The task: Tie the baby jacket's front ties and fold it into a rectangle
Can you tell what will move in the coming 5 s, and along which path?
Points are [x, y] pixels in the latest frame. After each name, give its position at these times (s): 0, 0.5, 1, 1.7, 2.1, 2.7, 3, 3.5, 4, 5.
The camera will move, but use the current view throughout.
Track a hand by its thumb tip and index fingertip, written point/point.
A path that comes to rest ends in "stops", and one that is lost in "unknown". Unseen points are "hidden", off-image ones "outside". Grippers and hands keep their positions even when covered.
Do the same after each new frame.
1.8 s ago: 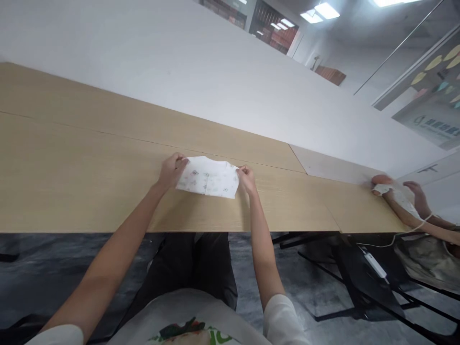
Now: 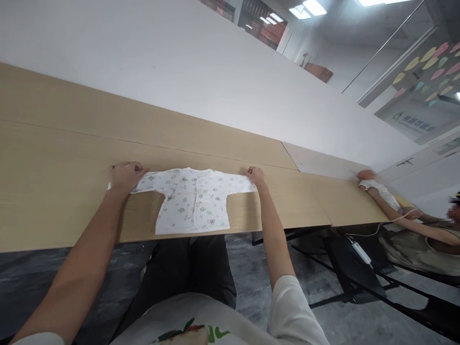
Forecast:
left hand: [149, 169]/[141, 171] [196, 179]/[199, 179] [198, 176]/[200, 177] [196, 177]/[200, 175] [199, 175]/[201, 177] [199, 180]/[200, 181] [199, 186]/[199, 188] [198, 186]/[197, 189] [201, 184]/[201, 188] [199, 196]/[196, 200]
right hand: [246, 173]/[246, 175] [202, 181]/[199, 181] [203, 177]/[200, 176] [204, 178]/[201, 178] [204, 177]/[200, 178] [204, 179]/[202, 180] [203, 187]/[201, 186] [202, 188]/[202, 189] [204, 186]/[201, 187] [203, 196]/[200, 197]

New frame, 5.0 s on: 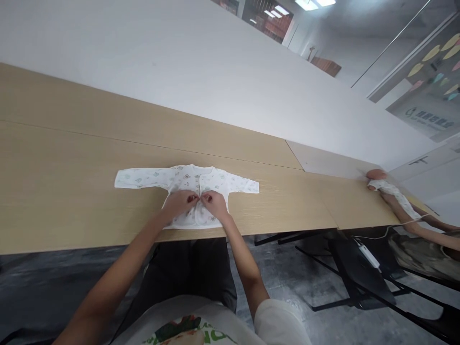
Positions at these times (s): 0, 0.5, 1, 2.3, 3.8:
left hand: [199, 197]/[196, 201] [196, 201]/[194, 205] [196, 200]/[197, 202] [197, 200]/[197, 200] [200, 178]/[203, 176]
right hand: [203, 197]/[200, 197] [203, 201]/[200, 203] [203, 202]/[198, 202] [199, 201]/[197, 200] [207, 179]/[203, 174]

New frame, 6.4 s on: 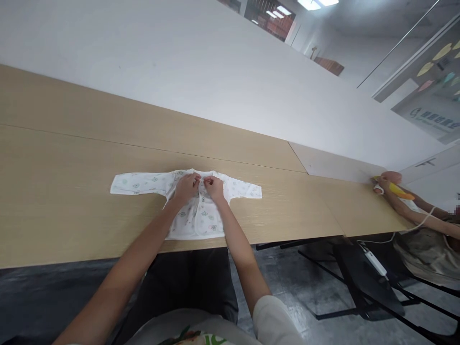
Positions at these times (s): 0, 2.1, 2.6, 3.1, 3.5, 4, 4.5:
left hand: [197, 181]/[200, 179] [201, 195]/[202, 194] stops

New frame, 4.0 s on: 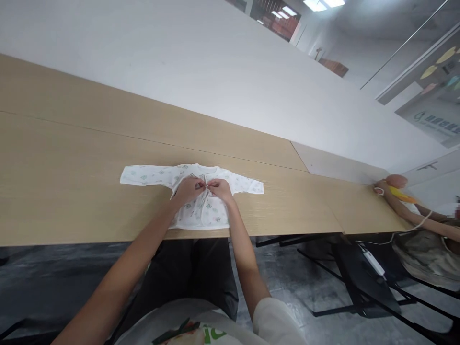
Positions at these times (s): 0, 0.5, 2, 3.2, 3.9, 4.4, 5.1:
left hand: [205, 187]/[206, 188] [205, 185]/[206, 186] [202, 188]/[200, 190] [206, 199]/[205, 201] [205, 199]/[206, 200] [204, 200]/[205, 199] [203, 201]/[202, 201]
right hand: [208, 187]/[208, 187] [209, 186]/[208, 184] [207, 188]/[208, 190] [209, 201]/[207, 195] [207, 201]/[206, 197] [205, 201]/[206, 197] [207, 202]/[211, 201]

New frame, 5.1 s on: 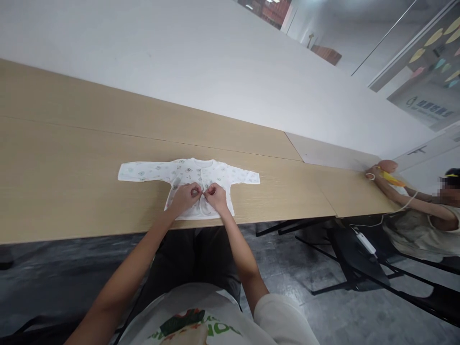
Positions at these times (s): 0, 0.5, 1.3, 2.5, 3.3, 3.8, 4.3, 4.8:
left hand: [200, 193]/[199, 194] [200, 193]/[199, 194] [199, 193]/[198, 194] [199, 192]/[200, 190] [201, 183]/[200, 184] [200, 178]/[205, 175] [194, 172]/[198, 168] [173, 167]/[168, 164]
right hand: [205, 194]/[208, 193] [205, 194]/[211, 193] [203, 194]/[203, 197] [204, 191]/[204, 194] [205, 192]/[203, 193] [196, 212]/[198, 210] [204, 206]/[202, 207] [230, 170]/[227, 166]

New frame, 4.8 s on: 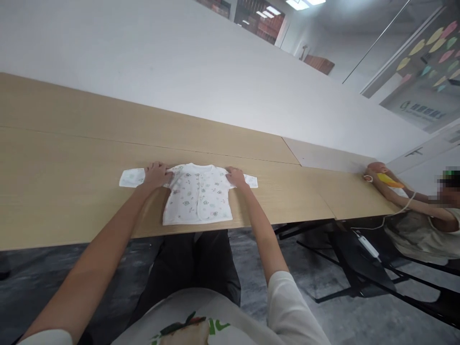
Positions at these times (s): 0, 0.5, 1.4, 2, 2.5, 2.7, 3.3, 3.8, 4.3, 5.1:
left hand: [173, 173]/[168, 170] [169, 168]/[162, 164] [141, 191]/[140, 191] [109, 206]/[114, 197] [123, 198]/[116, 189] [120, 202]/[120, 187] [121, 200]/[120, 192] stops
right hand: [229, 175]/[226, 171] [233, 171]/[234, 172] [236, 195]/[242, 197] [257, 204]/[252, 201] [262, 202]/[264, 202] [259, 201]/[261, 198] [235, 191]/[238, 181] [197, 206]/[195, 206] [192, 206]/[190, 206] [211, 199]/[209, 198]

